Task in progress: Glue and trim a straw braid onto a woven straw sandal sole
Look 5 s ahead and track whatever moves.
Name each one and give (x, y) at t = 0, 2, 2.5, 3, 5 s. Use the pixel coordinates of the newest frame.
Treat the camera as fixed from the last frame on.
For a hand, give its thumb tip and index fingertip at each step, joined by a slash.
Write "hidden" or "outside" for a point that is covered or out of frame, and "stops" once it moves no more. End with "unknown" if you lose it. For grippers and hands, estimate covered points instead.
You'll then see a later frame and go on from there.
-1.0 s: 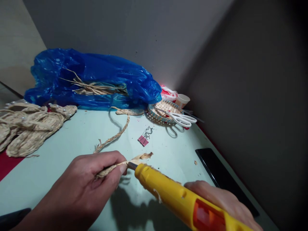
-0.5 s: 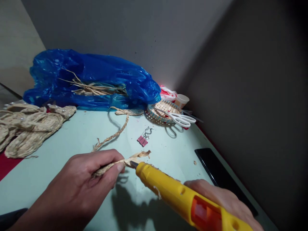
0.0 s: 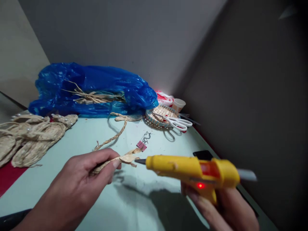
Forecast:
long straw braid: (109, 141) (102, 156) (112, 154) (113, 156) (118, 147)

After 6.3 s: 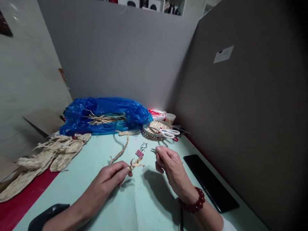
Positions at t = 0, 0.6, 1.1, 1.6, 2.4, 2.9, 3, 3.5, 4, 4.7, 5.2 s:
long straw braid: (118, 156) (114, 161) (120, 159) (119, 153) (129, 151) (131, 150) (132, 148) (129, 148) (129, 148) (128, 151) (127, 144)
left hand: (129, 165)/(130, 180) (133, 178)/(132, 195) unknown
right hand: (157, 146)/(160, 161) (133, 172)/(135, 177) (134, 180)/(129, 179) (142, 165)/(131, 166) (141, 165)/(144, 176) (142, 159)/(141, 170) (151, 152)/(144, 153) (151, 149)/(156, 167) (150, 151)/(143, 154) (140, 165)/(142, 169) (143, 163)/(146, 168)

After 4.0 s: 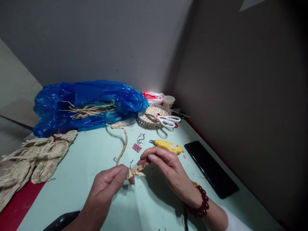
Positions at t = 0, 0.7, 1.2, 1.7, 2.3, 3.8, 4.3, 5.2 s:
long straw braid: (122, 153) (121, 155) (119, 147) (123, 151) (127, 153) (135, 126) (126, 112) (115, 107)
white-handled scissors: (165, 120) (165, 120) (165, 120) (165, 120) (165, 120) (165, 120) (160, 119) (179, 124)
left hand: (125, 168)/(128, 189) (139, 183)/(142, 187) (131, 181)/(131, 195) unknown
right hand: (148, 155)/(140, 159) (138, 172)/(141, 178) (142, 169)/(145, 177) (133, 180)/(140, 191) (138, 175)/(146, 191) (156, 140)/(151, 143) (162, 122)/(164, 118) (175, 139)/(171, 128)

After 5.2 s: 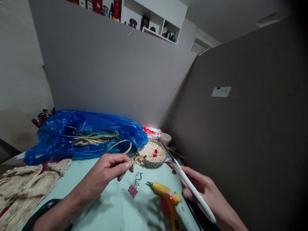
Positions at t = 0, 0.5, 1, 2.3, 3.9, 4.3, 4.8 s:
long straw braid: (129, 148) (133, 150) (138, 159) (142, 169) (120, 206) (116, 206) (113, 209)
white-handled scissors: (180, 171) (164, 193) (158, 198) (152, 205) outside outside outside
left hand: (132, 163)/(131, 174) (138, 169)/(137, 183) (144, 186)/(147, 194) (146, 191)/(145, 206) outside outside outside
right hand: (177, 188)/(172, 172) (170, 226)/(165, 197) (168, 225)/(159, 198) outside/(150, 211) outside outside outside

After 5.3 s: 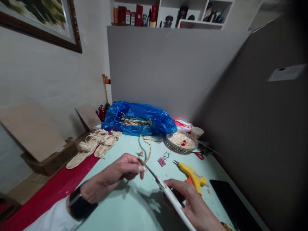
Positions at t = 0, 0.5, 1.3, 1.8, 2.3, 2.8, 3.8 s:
long straw braid: (149, 155) (151, 152) (147, 161) (143, 171) hidden hidden (175, 163)
white-handled scissors: (164, 187) (195, 159) (196, 150) stops
left hand: (146, 165)/(142, 174) (145, 162)/(142, 172) (152, 206)/(149, 211) (162, 221)/(154, 217) unknown
right hand: (167, 197)/(163, 196) (195, 164)/(196, 155) (164, 146)/(164, 142) (140, 152)/(141, 148) (55, 217)/(58, 200) (114, 228)/(126, 226) (171, 167)/(171, 173)

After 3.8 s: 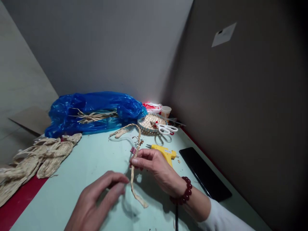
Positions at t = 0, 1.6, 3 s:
left hand: (123, 183)/(126, 191) (133, 170)/(137, 170) (128, 171)/(128, 171)

